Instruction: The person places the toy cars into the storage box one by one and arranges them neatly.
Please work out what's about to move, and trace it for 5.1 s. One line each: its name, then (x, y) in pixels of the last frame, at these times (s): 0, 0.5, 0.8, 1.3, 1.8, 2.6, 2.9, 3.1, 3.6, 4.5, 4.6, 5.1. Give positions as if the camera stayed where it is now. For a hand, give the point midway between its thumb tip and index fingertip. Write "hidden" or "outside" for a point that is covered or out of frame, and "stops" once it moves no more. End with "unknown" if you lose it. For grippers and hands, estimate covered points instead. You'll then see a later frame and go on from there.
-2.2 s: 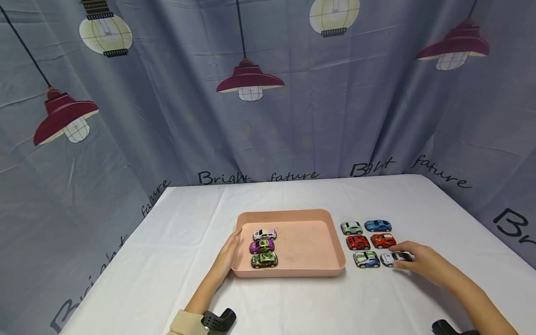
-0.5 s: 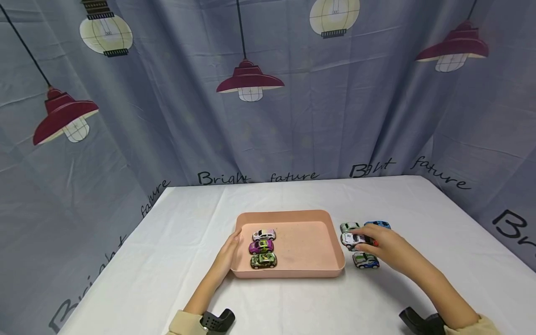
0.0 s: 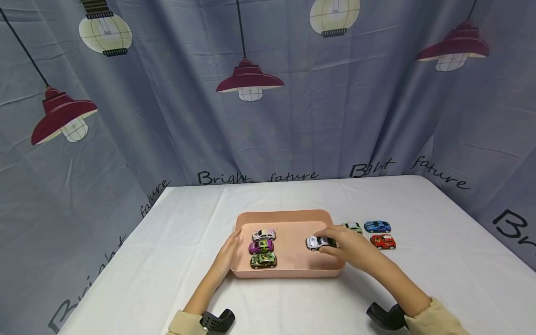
white and dark green toy car: (321, 243) (295, 255) (292, 258) stops
red toy car with white and yellow markings: (383, 242) (383, 242) (383, 242) (383, 242) (383, 242) (383, 242) (383, 242) (383, 242) (383, 242) (385, 240) (388, 239) (368, 233)
right hand: (325, 243) (299, 255) (295, 259) (295, 260) (304, 250) (340, 241) (359, 238) (371, 235) (387, 239) (390, 241) (390, 240) (370, 235)

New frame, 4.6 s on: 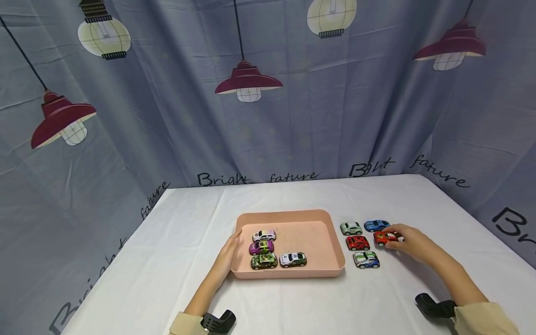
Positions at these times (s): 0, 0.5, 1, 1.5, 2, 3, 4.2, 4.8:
red toy car with white and yellow markings: (388, 238) (367, 233) (324, 233) (298, 234) (291, 243) stops
right hand: (390, 239) (370, 235) (328, 233) (303, 233) (297, 242) (303, 238) (370, 228) (383, 227)

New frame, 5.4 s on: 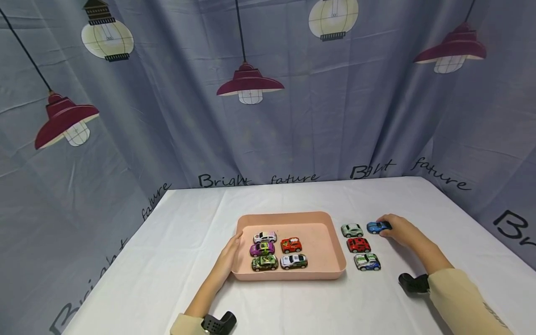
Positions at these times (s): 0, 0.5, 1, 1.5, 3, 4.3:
blue toy car: (379, 227) (380, 226) (366, 225) (343, 230) (291, 231) (291, 233)
right hand: (386, 229) (386, 228) (371, 227) (348, 231) (297, 231) (302, 222)

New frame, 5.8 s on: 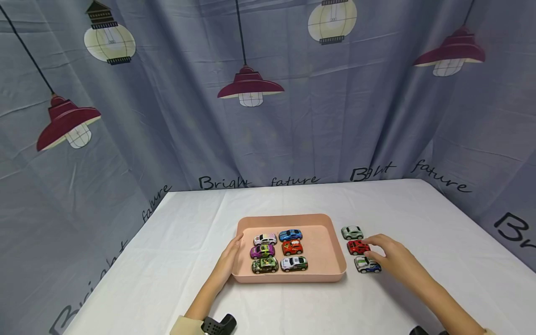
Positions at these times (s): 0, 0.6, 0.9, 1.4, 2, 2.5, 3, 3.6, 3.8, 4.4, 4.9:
white toy car with green and blue stripes: (368, 264) (367, 264) (367, 264) (367, 258) (342, 252) (323, 260) stops
right hand: (370, 248) (375, 263) (372, 264) (373, 259) (348, 254) (330, 259) (329, 262) (347, 241) (359, 238) (365, 246) (364, 246)

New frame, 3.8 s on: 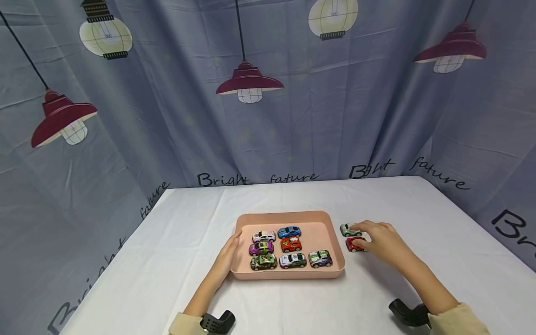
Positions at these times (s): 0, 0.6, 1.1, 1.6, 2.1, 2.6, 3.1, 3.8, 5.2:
red toy car with black windows: (355, 245) (357, 244) (356, 243) (356, 238) (333, 234) (316, 239) stops
right hand: (358, 235) (364, 243) (362, 243) (363, 240) (340, 236) (324, 238) (320, 242) (335, 232) (358, 230)

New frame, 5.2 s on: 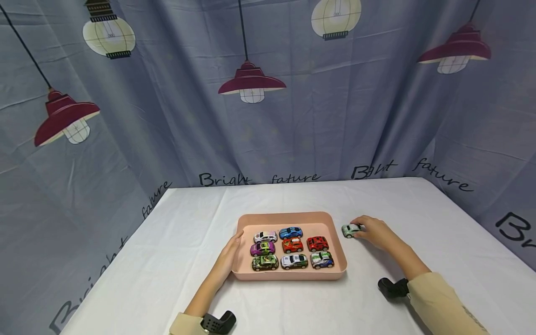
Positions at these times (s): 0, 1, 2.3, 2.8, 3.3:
pale green toy car: (353, 230) (331, 232) (315, 232) stops
right hand: (360, 231) (337, 231) (321, 226) (345, 215) (380, 215)

